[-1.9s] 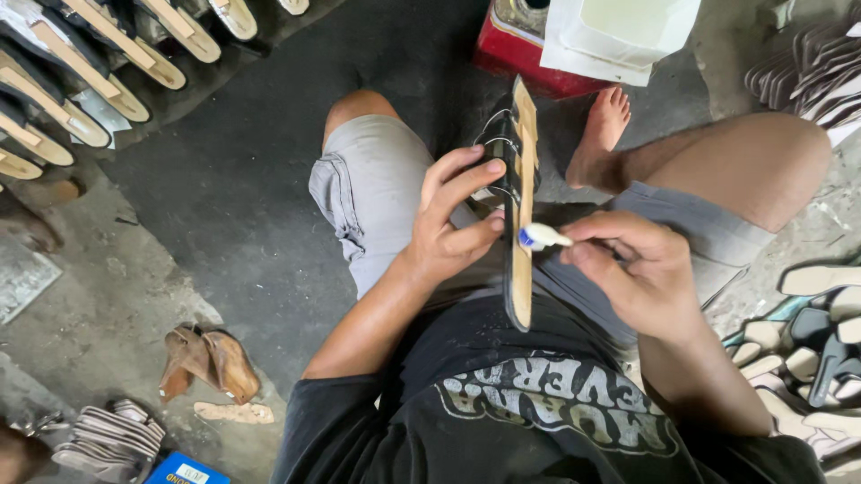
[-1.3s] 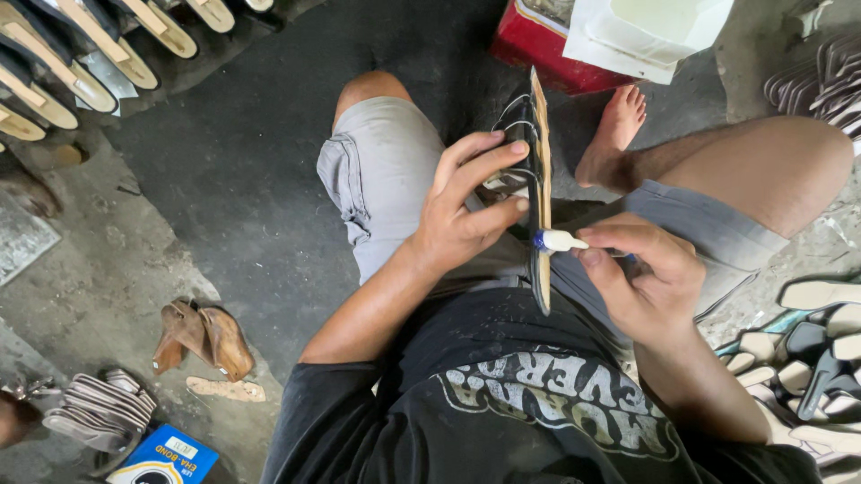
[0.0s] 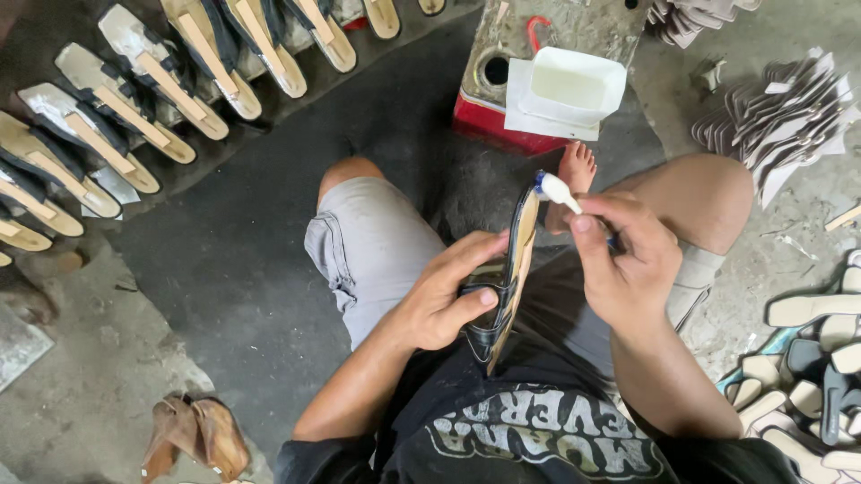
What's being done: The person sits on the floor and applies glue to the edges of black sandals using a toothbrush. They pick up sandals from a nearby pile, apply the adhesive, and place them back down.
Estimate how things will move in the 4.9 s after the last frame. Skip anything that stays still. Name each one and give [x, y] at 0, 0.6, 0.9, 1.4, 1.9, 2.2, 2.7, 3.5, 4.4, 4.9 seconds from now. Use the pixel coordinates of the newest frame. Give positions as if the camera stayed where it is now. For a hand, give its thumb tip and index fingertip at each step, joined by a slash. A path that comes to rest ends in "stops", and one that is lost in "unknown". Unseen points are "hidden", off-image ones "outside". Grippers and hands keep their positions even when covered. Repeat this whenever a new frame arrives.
white and blue toothbrush: [573, 204] [567, 237] [558, 252] [558, 251] [549, 259] [542, 277] [623, 105] [551, 268] [559, 267] [553, 289]
black sandal with tan sole: [509, 280] [511, 275] [504, 268] [500, 256] [494, 242] [493, 226] [468, 235] [493, 216] stops
left hand: [494, 295]/[508, 235] [495, 292]/[513, 222] [491, 276]/[505, 209] [482, 262]/[488, 196] [481, 254]/[477, 187] [480, 246]/[474, 178] [432, 220]/[456, 187] [489, 273]/[471, 185] [497, 282]/[475, 194] [487, 270]/[469, 184]
right hand: [580, 218]/[587, 205] [577, 239]/[585, 232] [567, 251]/[572, 245] [563, 254]/[568, 249] [561, 256]/[562, 252] [552, 271]/[557, 267] [641, 126]/[633, 115] [561, 267]/[558, 255] [567, 268]/[569, 261] [560, 292]/[565, 285]

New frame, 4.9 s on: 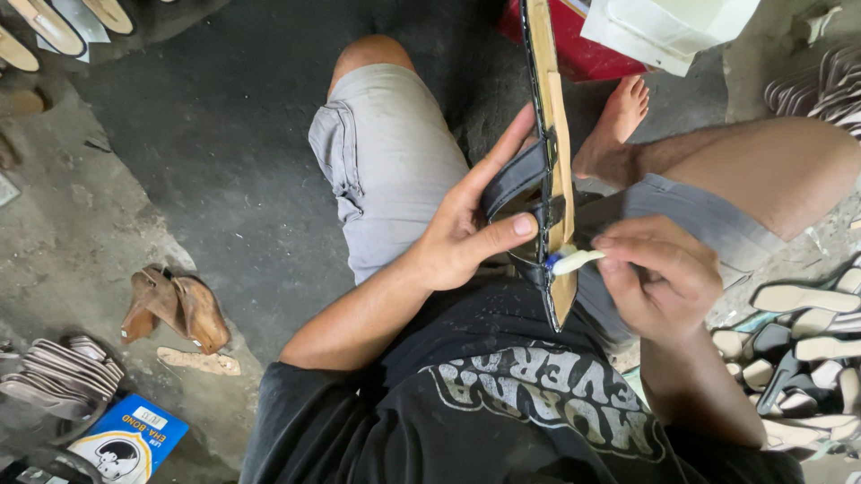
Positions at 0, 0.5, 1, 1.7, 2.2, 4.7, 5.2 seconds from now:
white and blue toothbrush: [596, 254] [566, 266] [591, 261] hidden hidden [445, 95] [530, 150]
black sandal with tan sole: [548, 164] [515, 146] [537, 181] [556, 180] [436, 245] hidden hidden
left hand: [534, 225]/[521, 120] [479, 195]/[503, 104] [566, 270]/[509, 170] [596, 275]/[568, 238] [408, 305]/[328, 255] unknown
right hand: [603, 259]/[612, 252] [588, 228]/[595, 220] [555, 139]/[552, 128] [440, 188]/[439, 174] [424, 203]/[423, 188] [417, 135]/[434, 132] [509, 175]/[491, 157]

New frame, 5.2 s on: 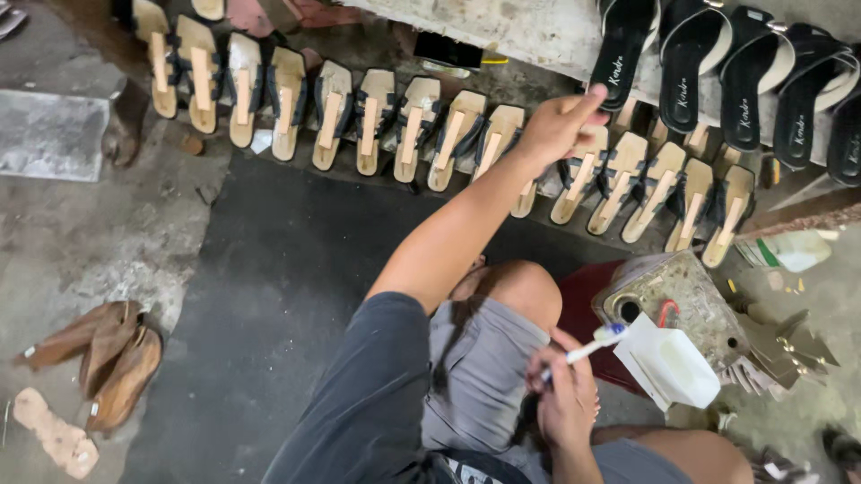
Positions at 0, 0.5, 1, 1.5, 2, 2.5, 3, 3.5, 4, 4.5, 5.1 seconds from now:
white and blue toothbrush: [581, 352] [682, 432] [663, 464] outside outside [608, 475] [636, 377] [673, 346] [593, 396] [569, 392] [555, 394]
black sandal with tan sole: [623, 47] [605, 407] [610, 422] [529, 348] [572, 398] [558, 369] [497, 341] [501, 336] [555, 327] [554, 326] [561, 342]
left hand: [594, 96]/[594, 114] [571, 429]/[576, 444] [571, 468]/[574, 425] [563, 401]/[549, 406] [587, 465]/[570, 481] [539, 384]/[557, 387] [474, 307]/[500, 290] [494, 372]/[483, 294] [520, 376]/[525, 327] [518, 384]/[528, 359] [521, 396]/[531, 357]
right hand: [558, 358]/[551, 339] [655, 398]/[622, 391] [631, 437]/[627, 416] [611, 477]/[611, 481] [602, 474]/[603, 464] [578, 462]/[588, 480] [636, 397]/[645, 393] [679, 357]/[672, 348] [599, 413]/[607, 395] [570, 404]/[580, 396] [556, 412]/[565, 402]

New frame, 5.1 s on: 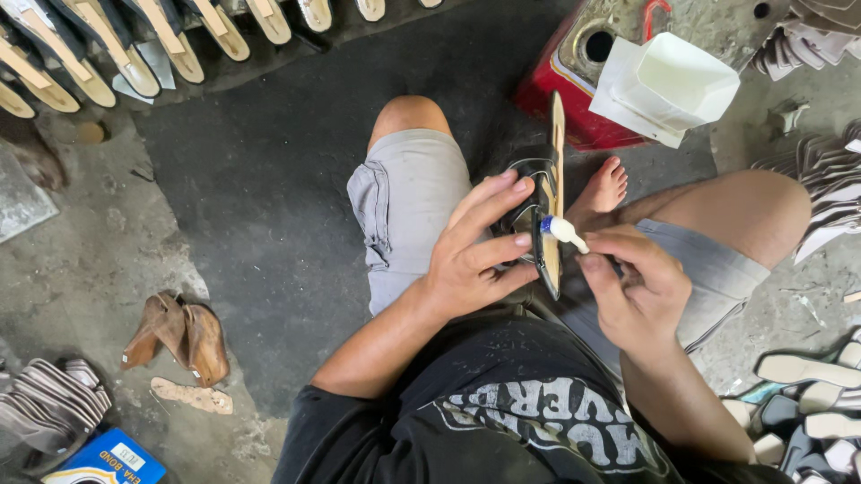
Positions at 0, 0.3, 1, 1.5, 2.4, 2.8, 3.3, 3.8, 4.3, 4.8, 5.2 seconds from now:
white and blue toothbrush: [580, 243] [589, 247] [589, 263] [602, 262] [609, 260] [589, 270] [590, 277] [610, 217] [545, 262] [753, 104] [676, 153]
black sandal with tan sole: [549, 199] [560, 224] [556, 237] [563, 257] [543, 273] [533, 283] [525, 277] [536, 308] [479, 254] [499, 256] [511, 248]
left hand: [543, 267]/[524, 232] [548, 288]/[532, 227] [553, 312]/[533, 204] [548, 324]/[540, 198] [522, 271]/[537, 188] [506, 240]/[531, 177] [504, 243]/[524, 175] [494, 254]/[531, 199] [424, 188]/[478, 175] [463, 208]/[484, 178] [474, 213]/[491, 161]
right hand: [590, 262]/[595, 247] [595, 256]/[602, 245] [598, 263]/[605, 255] [610, 261]/[620, 251] [611, 259]/[620, 252] [607, 264]/[612, 256] [603, 271]/[609, 265] [609, 238]/[611, 229] [577, 253]/[576, 237] [668, 93]/[670, 94] [687, 169]/[691, 159]

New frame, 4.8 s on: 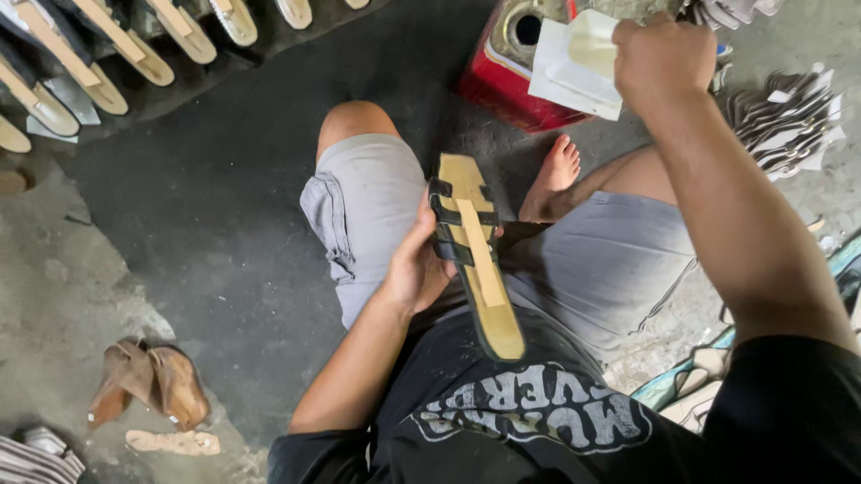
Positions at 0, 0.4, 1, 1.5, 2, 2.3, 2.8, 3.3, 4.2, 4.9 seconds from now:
white and blue toothbrush: [720, 51] [642, 118] [549, 238] [552, 237] [562, 245] [562, 248] [542, 243] [729, 53] [551, 210] [567, 231]
black sandal with tan sole: [475, 253] [483, 245] [508, 248] [509, 246] [501, 227] [500, 221] [482, 220] [479, 232] [502, 214] [500, 211]
left hand: [428, 211]/[450, 173] [437, 216]/[452, 156] [475, 224]/[465, 157] [478, 227]/[464, 155] [481, 231]/[453, 154] [480, 234]/[449, 153] [428, 204]/[445, 141] [444, 220]/[454, 167] [492, 232]/[448, 130] [494, 234]/[450, 127]
right hand: [632, 52]/[634, 53] [656, 134]/[659, 123] [558, 233]/[562, 225] [564, 231]/[566, 222] [574, 239]/[578, 230] [576, 247]/[580, 235] [558, 240]/[561, 229] [637, 48]/[634, 45] [562, 215]/[563, 202] [581, 228]/[580, 218]

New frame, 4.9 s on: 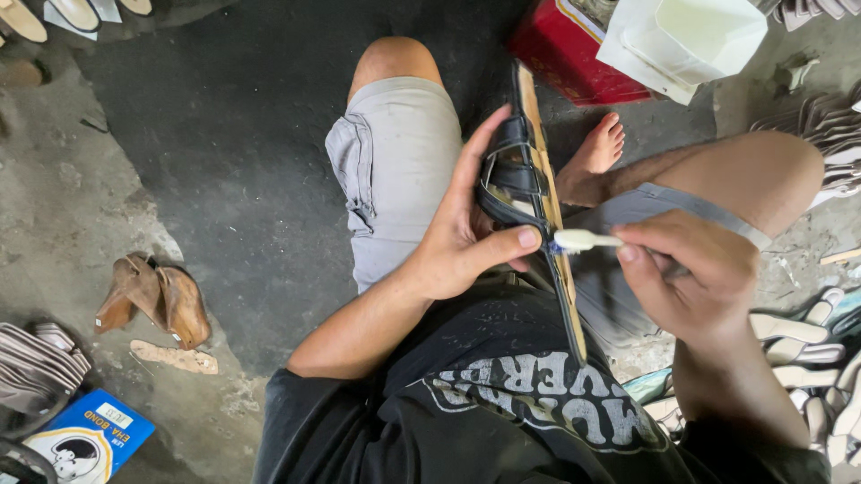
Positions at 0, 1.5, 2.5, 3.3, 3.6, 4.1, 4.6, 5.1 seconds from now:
white and blue toothbrush: [608, 241] [725, 128] [596, 232] [552, 264] [562, 243] [585, 162] [595, 173] [584, 200]
black sandal with tan sole: [542, 212] [552, 192] [518, 203] [515, 193] [528, 195] [528, 216] [524, 222] [514, 214]
left hand: [533, 237]/[498, 112] [529, 224]/[491, 148] [504, 202]/[486, 206] [511, 199]/[498, 177] [516, 219]/[507, 161] [508, 251]/[517, 190] [504, 251]/[520, 163] [493, 238]/[507, 146]
right hand: [624, 238]/[625, 228] [704, 156]/[719, 132] [608, 238]/[604, 218] [564, 267]/[565, 257] [575, 247]/[579, 234] [592, 177]/[600, 163] [601, 177]/[610, 168] [594, 195]/[602, 192]

